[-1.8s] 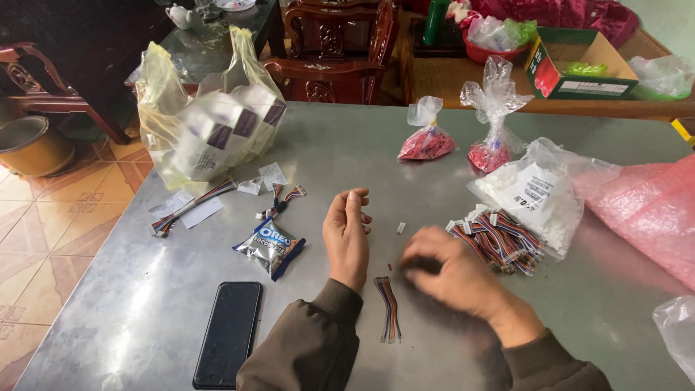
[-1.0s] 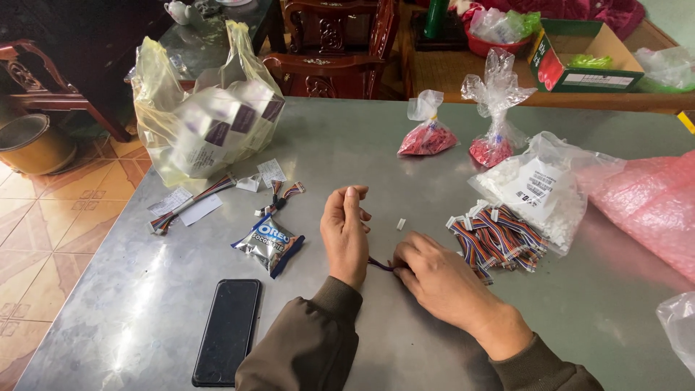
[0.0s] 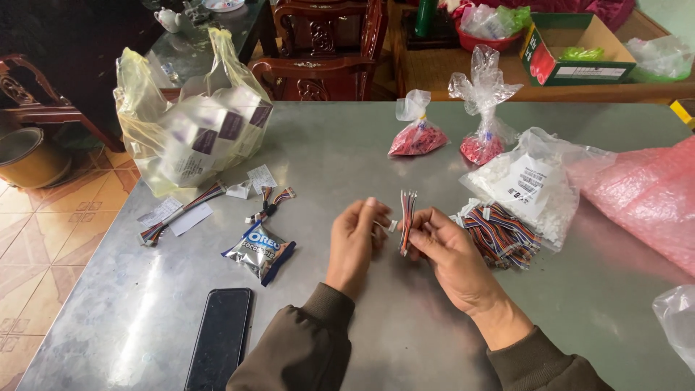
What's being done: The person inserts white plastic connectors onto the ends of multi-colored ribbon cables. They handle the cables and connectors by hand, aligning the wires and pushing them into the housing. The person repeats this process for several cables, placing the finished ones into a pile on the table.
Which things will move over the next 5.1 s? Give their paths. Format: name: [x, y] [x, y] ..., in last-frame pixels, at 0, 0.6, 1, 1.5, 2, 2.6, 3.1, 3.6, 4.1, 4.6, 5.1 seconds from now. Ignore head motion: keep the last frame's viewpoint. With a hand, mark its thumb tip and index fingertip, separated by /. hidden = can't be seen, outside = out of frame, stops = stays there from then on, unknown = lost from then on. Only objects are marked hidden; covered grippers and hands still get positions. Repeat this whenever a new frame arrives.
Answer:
multi-colored ribbon cable: [407, 223] [409, 210] [413, 211] [439, 217] [439, 214] [437, 219] [436, 223] [426, 224] stops
small white plastic connector: [392, 226] [392, 226] [392, 226] [392, 226] hidden hidden [402, 219] stops
left hand: [371, 199]/[390, 211] [412, 231]/[409, 229] [414, 225]/[414, 230] [393, 235]/[399, 208] [402, 244]/[395, 225] [389, 236]/[392, 232] [402, 220]/[405, 214] [401, 220]/[405, 212] [404, 222]/[409, 213] stops
right hand: [409, 232]/[405, 228] [408, 222]/[405, 224] [414, 223]/[417, 225] [437, 209]/[434, 213] [434, 219]/[434, 222] [425, 226]/[425, 222] [414, 225]/[421, 225] stops

